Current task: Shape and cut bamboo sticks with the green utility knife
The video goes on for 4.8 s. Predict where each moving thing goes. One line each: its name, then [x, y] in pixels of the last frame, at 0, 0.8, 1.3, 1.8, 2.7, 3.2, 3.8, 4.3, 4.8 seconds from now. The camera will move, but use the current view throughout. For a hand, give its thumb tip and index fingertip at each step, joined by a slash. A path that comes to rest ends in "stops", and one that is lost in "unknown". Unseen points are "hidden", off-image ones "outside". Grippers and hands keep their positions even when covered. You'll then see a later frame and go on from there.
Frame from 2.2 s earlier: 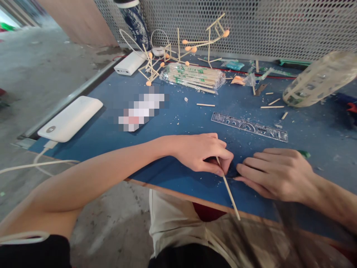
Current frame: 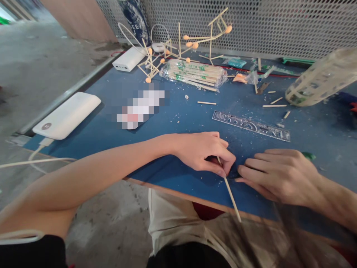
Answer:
bamboo stick: [229, 189] [228, 189] [241, 158] [235, 154] [247, 158] [249, 158] [249, 154] [249, 151] [251, 149]
green utility knife: [272, 167] [271, 167] [272, 181] [274, 180] [284, 160] [285, 160] [284, 158] [283, 156] [284, 155]
left hand: [226, 179]/[223, 180] [229, 178]/[222, 181] [232, 151]/[236, 150] [235, 166]/[242, 172] [230, 161]/[232, 180] [230, 157]/[235, 180] [229, 158]/[233, 179] [230, 159]/[229, 175] [229, 156]/[231, 174]
right hand: [242, 177]/[248, 178] [240, 177]/[245, 175] [240, 190]/[249, 173] [254, 171]/[257, 173] [266, 149]/[257, 147] [270, 151]/[258, 147] [268, 148]/[258, 147] [267, 147]/[259, 145] [269, 146]/[260, 144]

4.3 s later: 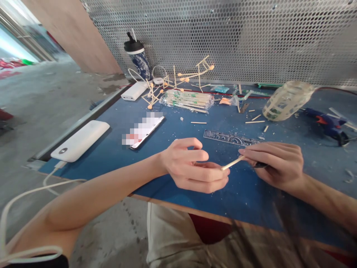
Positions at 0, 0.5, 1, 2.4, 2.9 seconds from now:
bamboo stick: [234, 162] [236, 160] [233, 152] [231, 157] [232, 158]
green utility knife: [262, 165] [263, 163] [259, 158] [255, 173] [255, 175]
left hand: [218, 170]/[219, 184] [217, 167]/[220, 183] [189, 132]/[183, 136] [187, 126]/[189, 131] [192, 139]/[188, 140]
right hand: [250, 157]/[241, 157] [252, 157]/[243, 155] [246, 153]/[240, 152] [239, 167]/[242, 173] [239, 169]/[243, 173]

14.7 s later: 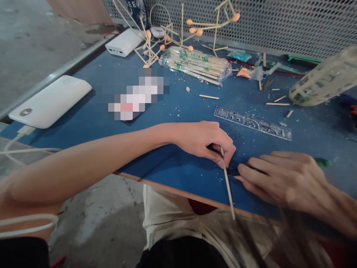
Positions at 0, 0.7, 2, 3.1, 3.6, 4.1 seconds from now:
green utility knife: [278, 169] [275, 168] [271, 166] [273, 167] stops

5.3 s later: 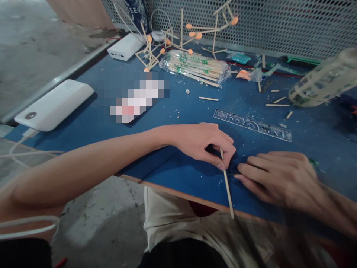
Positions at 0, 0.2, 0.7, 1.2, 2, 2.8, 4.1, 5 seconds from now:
bamboo stick: [227, 183] [227, 183] [227, 184] [228, 183] [258, 89] [252, 91] [263, 88] [257, 90]
green utility knife: [272, 168] [271, 168] [273, 170] [277, 174] hidden hidden hidden hidden
left hand: [227, 174]/[224, 174] [226, 172]/[224, 174] [227, 171]/[224, 172] [227, 169]/[225, 171] [258, 86]/[245, 88] [248, 93]/[244, 91] [260, 91]/[254, 96] [255, 92]/[253, 93]
right hand: [240, 177]/[245, 175] [239, 177]/[246, 175] [239, 178]/[248, 178] [234, 177]/[244, 178] [265, 103]/[255, 97] [248, 105]/[250, 94] [257, 102]/[260, 93] [256, 96]/[253, 98]

